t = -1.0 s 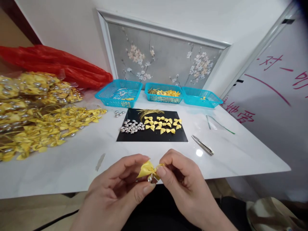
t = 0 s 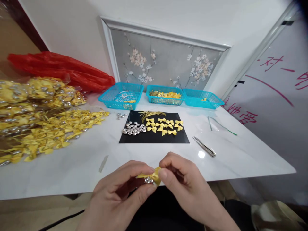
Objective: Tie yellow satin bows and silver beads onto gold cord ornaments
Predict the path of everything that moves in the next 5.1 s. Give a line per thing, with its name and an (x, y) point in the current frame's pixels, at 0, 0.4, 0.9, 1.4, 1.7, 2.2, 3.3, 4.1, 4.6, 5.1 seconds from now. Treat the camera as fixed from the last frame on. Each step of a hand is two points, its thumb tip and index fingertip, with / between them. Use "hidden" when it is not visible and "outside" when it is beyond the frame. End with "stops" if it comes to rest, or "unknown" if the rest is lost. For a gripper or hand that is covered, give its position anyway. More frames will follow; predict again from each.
yellow satin bow with silver bead: (151, 177) (148, 181) (149, 177) (149, 184) (152, 192) (148, 172) (155, 166) (154, 162) (153, 160) (155, 165)
needle with pale yellow thread: hidden hidden (197, 129) (187, 136) (152, 164) hidden (211, 136) hidden hidden (160, 157)
left hand: (154, 181)/(156, 176) (152, 187)/(147, 175) (150, 180)/(149, 173) (155, 189)/(147, 178) (153, 200)/(152, 158) (147, 173)/(154, 160) (153, 166)/(155, 164) (157, 164)/(154, 161) (149, 162)/(145, 153) (151, 165)/(154, 163)
right hand: (158, 169)/(160, 178) (197, 131)/(195, 130) (203, 129)/(199, 127) (190, 138)/(184, 135) (161, 173)/(149, 168) (160, 165)/(152, 174) (218, 140)/(211, 136) (159, 159)/(158, 167) (159, 158)/(161, 169) (167, 154)/(162, 160)

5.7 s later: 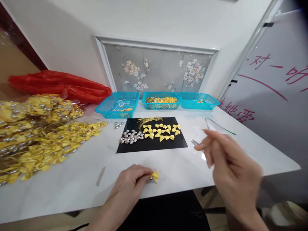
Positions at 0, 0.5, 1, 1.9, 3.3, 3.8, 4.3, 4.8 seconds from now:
gold cord: hidden hidden hidden (152, 98) (161, 178) (156, 185) (156, 186) (155, 188)
needle with pale yellow thread: (164, 150) (167, 140) hidden hidden hidden hidden hidden hidden
left hand: (148, 173)/(155, 174) (140, 142)/(144, 143) (146, 112)/(145, 109) (155, 105)/(154, 106) (159, 184)/(159, 203) (162, 188)/(158, 201) (157, 187)/(156, 202) (152, 188)/(150, 199)
right hand: (213, 145)/(204, 133) (177, 144)/(168, 142) (175, 156)/(164, 155) (175, 151)/(166, 150) (168, 171)/(155, 161) (165, 182)/(152, 170) (165, 182)/(153, 171) (162, 184)/(149, 172)

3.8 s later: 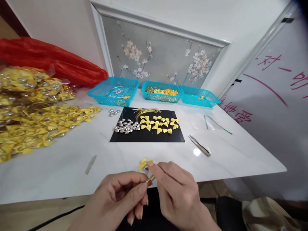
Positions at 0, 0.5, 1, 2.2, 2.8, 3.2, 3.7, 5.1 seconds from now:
yellow satin bow with silver bead: (145, 164) (145, 164) (145, 164) (147, 165) (148, 167) (148, 169) stops
gold cord: (150, 180) (150, 180) (149, 183) (160, 179) (153, 184) (152, 184) (151, 191) (153, 192)
left hand: (157, 184)/(151, 196) (151, 182)/(148, 196) (145, 183)/(142, 193) (144, 157)/(150, 159) (143, 162)/(146, 168) (142, 161)/(147, 166) (139, 167)/(149, 169) (145, 177)/(151, 171)
right hand: (160, 176)/(147, 163) (160, 176)/(147, 164) (157, 179)/(144, 166) (170, 167)/(161, 172) (160, 167)/(152, 176) (162, 167)/(152, 174) (163, 172)/(153, 180) (162, 170)/(153, 178)

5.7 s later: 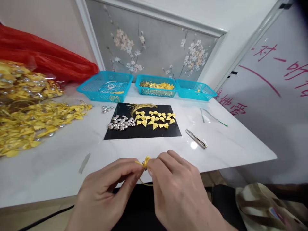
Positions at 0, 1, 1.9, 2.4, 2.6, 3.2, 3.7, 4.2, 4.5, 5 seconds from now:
yellow satin bow with silver bead: (145, 164) (141, 173) (138, 173) (139, 174) (140, 172) (137, 172) stops
gold cord: (145, 184) (142, 194) (140, 193) (132, 193) (133, 192) (136, 189) (136, 189) (134, 190) (130, 192) (130, 189)
needle with pale yellow thread: hidden hidden hidden (156, 184) (146, 182) hidden hidden hidden hidden hidden
left hand: (137, 169)/(144, 170) (138, 173)/(134, 161) (140, 173)/(143, 174) (138, 176)/(135, 176) (137, 175)/(135, 174) (134, 175)/(130, 174) (135, 174)/(131, 176) (132, 178)/(128, 177) (133, 182)/(130, 181) (133, 178)/(133, 171)
right hand: (157, 166)/(149, 178) (151, 169)/(146, 174) (146, 171)/(142, 182) (166, 180)/(145, 168) (161, 180)/(141, 183) (159, 179)/(141, 177) (157, 178)/(140, 179) (154, 173)/(138, 178) (153, 172)/(138, 180) (157, 173)/(137, 176)

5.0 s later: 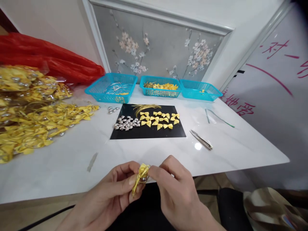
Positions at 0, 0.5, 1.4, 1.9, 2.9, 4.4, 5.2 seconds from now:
yellow satin bow with silver bead: (143, 173) (142, 175) (141, 180) (140, 181) (143, 178) (133, 168) (126, 163)
gold cord: (137, 187) (135, 190) (132, 194) (131, 194) (137, 192) (129, 193) (128, 184)
left hand: (139, 176)/(139, 170) (140, 180)/(141, 172) (141, 181)/(141, 174) (140, 181)/(140, 174) (143, 177)/(141, 177) (131, 172)/(129, 174) (118, 174)/(124, 176)
right hand: (162, 172)/(143, 175) (159, 172)/(141, 178) (158, 175)/(142, 180) (159, 175)/(142, 181) (157, 173)/(147, 178) (153, 183)/(142, 189) (133, 202)/(131, 216)

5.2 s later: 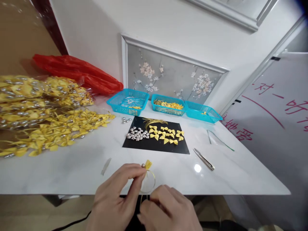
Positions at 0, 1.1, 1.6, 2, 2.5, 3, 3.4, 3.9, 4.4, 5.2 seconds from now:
yellow satin bow with silver bead: (147, 166) (133, 155) (132, 153) (149, 183) (156, 185) (159, 179) (160, 177) (161, 176) (161, 175) (162, 146)
gold cord: (148, 183) (133, 170) (133, 167) (145, 206) (156, 208) (161, 199) (162, 196) (162, 195) (160, 190) (162, 152)
left hand: (141, 174)/(145, 175) (130, 161)/(131, 161) (129, 158)/(129, 159) (148, 180)/(146, 188) (154, 185)/(155, 190) (150, 187)/(156, 182) (153, 182)/(159, 184) (159, 178)/(158, 189) (159, 176)/(161, 180) (161, 142)/(159, 149)

